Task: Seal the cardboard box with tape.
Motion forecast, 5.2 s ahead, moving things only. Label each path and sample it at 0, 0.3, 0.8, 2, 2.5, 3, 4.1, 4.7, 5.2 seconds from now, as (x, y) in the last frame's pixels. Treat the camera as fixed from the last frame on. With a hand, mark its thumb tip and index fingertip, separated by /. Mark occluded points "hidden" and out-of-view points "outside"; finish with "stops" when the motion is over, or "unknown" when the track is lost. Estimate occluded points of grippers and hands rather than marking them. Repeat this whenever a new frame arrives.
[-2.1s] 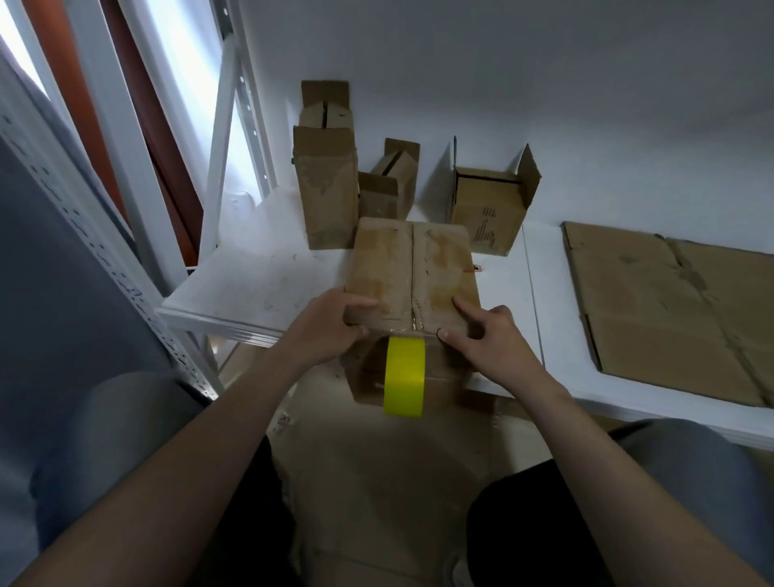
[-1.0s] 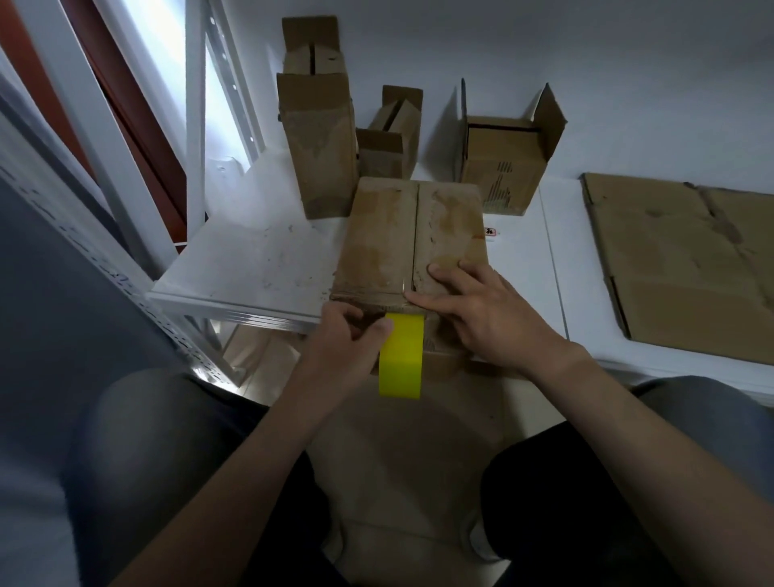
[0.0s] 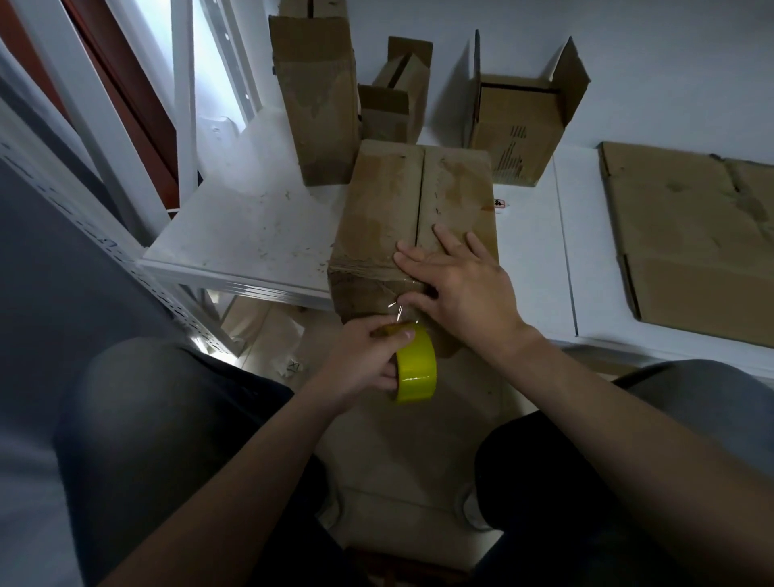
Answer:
yellow tape roll: (412, 362) (412, 372) (420, 365) (406, 373) (407, 376) (405, 381) (402, 385) (368, 393) (362, 385)
small white oval cutter: (499, 203) (499, 203) (499, 203) (492, 204) (524, 234) (499, 243) (404, 327) (451, 226) (457, 225)
left hand: (411, 329)/(408, 316) (408, 333)/(408, 327) (421, 345)/(408, 330) (415, 330)/(412, 332) (409, 328)/(414, 327) (408, 335)/(410, 333) (403, 329)/(407, 334) (390, 335)/(398, 342) (376, 328)/(383, 334)
right hand: (403, 298)/(400, 253) (403, 299)/(399, 249) (406, 306)/(398, 243) (486, 225)/(480, 211) (519, 237)/(520, 231) (494, 254)/(487, 234) (403, 318)/(408, 322) (443, 214)/(445, 210) (411, 289)/(406, 256)

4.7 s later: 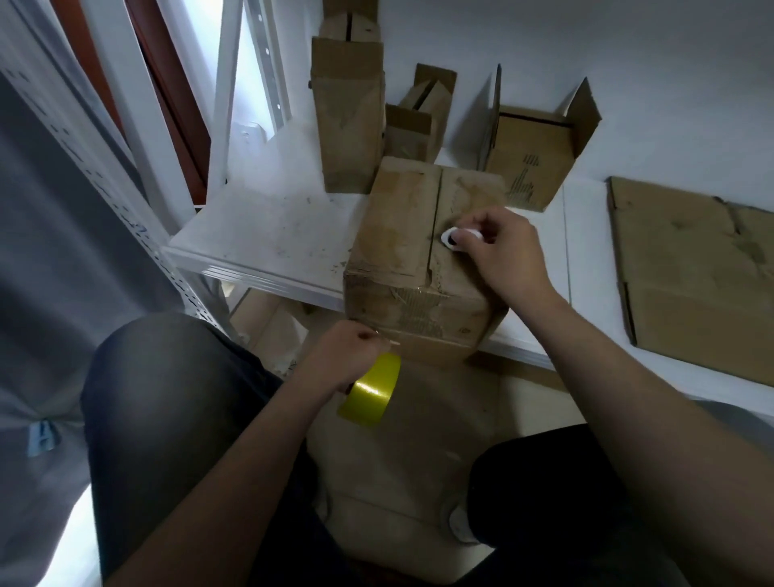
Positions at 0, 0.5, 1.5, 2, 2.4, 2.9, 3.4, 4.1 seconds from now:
yellow tape roll: (370, 389) (365, 380) (413, 367) (470, 362) (530, 341) (620, 336) (566, 321) (536, 303)
left hand: (396, 336)/(402, 343) (383, 328)/(390, 333) (383, 307)/(397, 299) (415, 283)/(412, 295) (373, 261)/(377, 275) (323, 241)/(330, 256) (315, 261)/(321, 267) (335, 257)/(345, 261)
right hand: (454, 227)/(457, 223) (419, 294)/(417, 263) (395, 343)/(421, 283) (430, 368)/(435, 309) (478, 345)/(465, 305) (565, 346)/(550, 311) (531, 338)/(523, 309) (510, 326)/(505, 304)

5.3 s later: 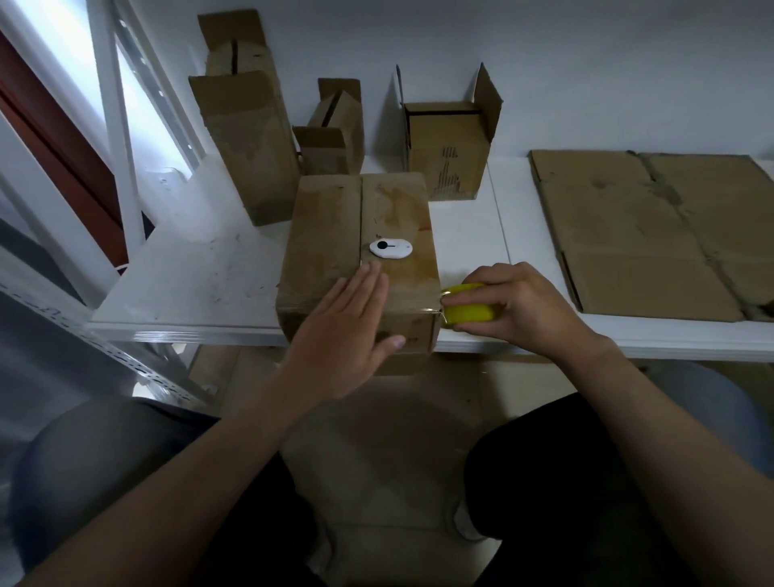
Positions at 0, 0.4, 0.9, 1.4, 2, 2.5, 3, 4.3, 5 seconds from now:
closed brown cardboard box: (360, 260) (360, 260) (360, 260) (360, 260) (360, 260) (360, 260) (360, 260) (342, 254) (302, 258)
yellow tape roll: (468, 304) (469, 302) (477, 299) (477, 299) (477, 299) (477, 299) (484, 308) (418, 336) (374, 374)
left hand: (403, 334)/(382, 272) (330, 285)/(300, 246) (331, 278)/(294, 246) (367, 291)/(329, 247) (355, 309)/(297, 236) (330, 297)/(265, 288) (394, 312)/(392, 265) (397, 316)/(380, 289) (348, 324)/(247, 292)
right hand: (458, 330)/(446, 300) (458, 328)/(446, 300) (341, 346)/(348, 282) (370, 303)/(404, 300) (401, 320)/(400, 299) (402, 322)/(406, 304) (467, 334)/(473, 272) (423, 358)/(405, 317) (359, 224)/(363, 192)

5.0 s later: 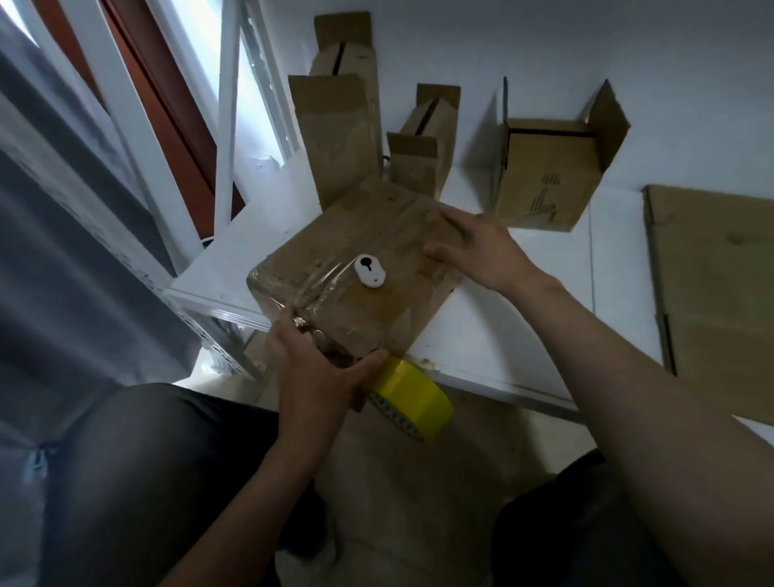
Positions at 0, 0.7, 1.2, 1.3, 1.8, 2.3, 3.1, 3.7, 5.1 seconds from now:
closed brown cardboard box: (360, 269) (485, 301) (514, 261) stops
yellow tape roll: (409, 398) (409, 398) (409, 398) (409, 398) (420, 350) (425, 385) (418, 388) (418, 389) (374, 354)
small white oval cutter: (370, 270) (370, 270) (489, 248) (487, 247) (414, 257) (416, 268) (416, 300) (436, 317) (487, 236)
left hand: (389, 352)/(299, 296) (446, 368)/(407, 265) (441, 298)/(398, 230) (440, 302)/(404, 236) (421, 310)/(417, 314) (425, 324)/(427, 332) (416, 320)/(424, 332) (422, 325)/(428, 334) (380, 299)/(383, 305)
right hand: (425, 245)/(438, 210) (550, 303)/(598, 286) (491, 247)/(521, 258) (480, 238)/(519, 256) (407, 269)/(409, 274) (412, 275)/(418, 269) (414, 308)/(411, 303) (446, 329)/(450, 321) (478, 234)/(487, 243)

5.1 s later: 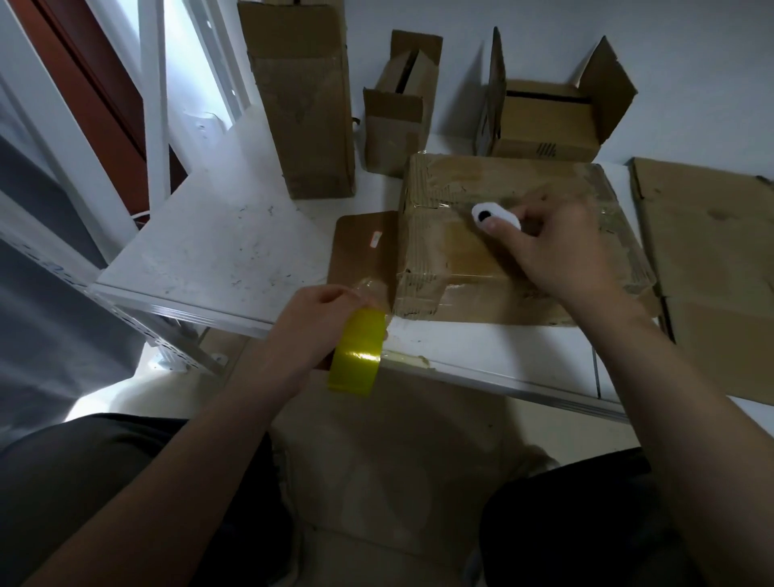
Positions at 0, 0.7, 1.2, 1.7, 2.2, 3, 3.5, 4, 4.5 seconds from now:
closed brown cardboard box: (514, 238) (514, 238) (514, 238) (514, 238) (513, 237) (458, 323) (488, 323) (460, 288) (465, 300)
yellow tape roll: (358, 351) (342, 332) (349, 335) (354, 322) (439, 342) (422, 381) (389, 263) (378, 208) (361, 267)
small white oval cutter: (496, 218) (502, 218) (502, 218) (502, 218) (593, 206) (534, 275) (541, 319) (502, 262) (495, 223)
left hand: (369, 294)/(372, 299) (342, 264)/(353, 281) (350, 271)/(356, 281) (368, 261)/(369, 262) (455, 285)/(460, 282) (422, 346)/(410, 319) (409, 267)/(424, 238) (378, 204)/(390, 182) (377, 191)/(388, 186)
right hand: (483, 216)/(491, 225) (421, 295)/(428, 233) (401, 249)/(433, 242) (406, 259)/(433, 228) (582, 209)/(588, 222) (527, 282)/(541, 296) (540, 331)/(550, 308) (492, 267)/(504, 261) (487, 228)/(497, 196)

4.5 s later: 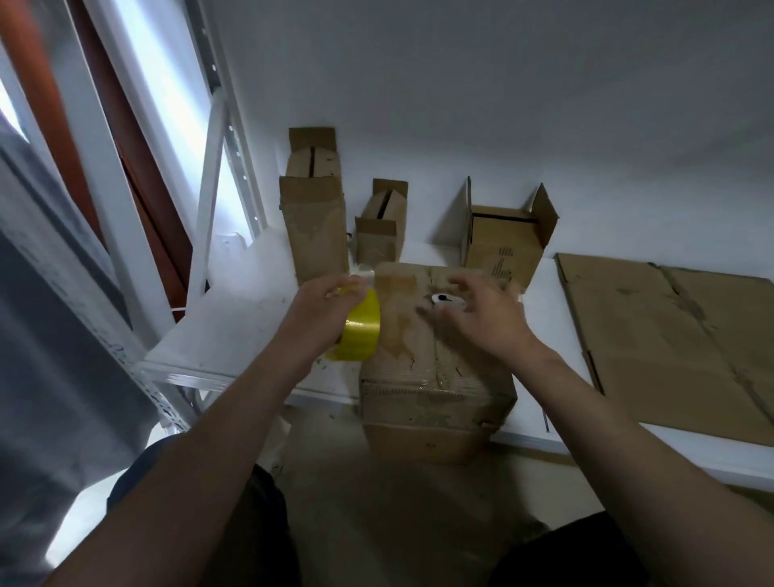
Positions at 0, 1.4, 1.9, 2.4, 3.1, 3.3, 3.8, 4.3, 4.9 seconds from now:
yellow tape roll: (357, 324) (481, 385) (579, 413) (571, 409) (535, 395) stops
left hand: (365, 280)/(372, 277) (419, 343)/(419, 346) (347, 367)/(344, 365) (349, 375)/(346, 373) (345, 361)/(356, 365) (344, 358)/(353, 362) (351, 359)/(343, 347) (455, 402)/(469, 360) (424, 359)/(397, 318)
right hand: (438, 301)/(444, 281) (468, 401)/(464, 351) (571, 437)/(552, 402) (560, 437)/(545, 411) (524, 418)/(513, 394) (522, 416)/(513, 392) (523, 418)/(513, 393) (521, 420)/(512, 392) (517, 418)/(507, 395)

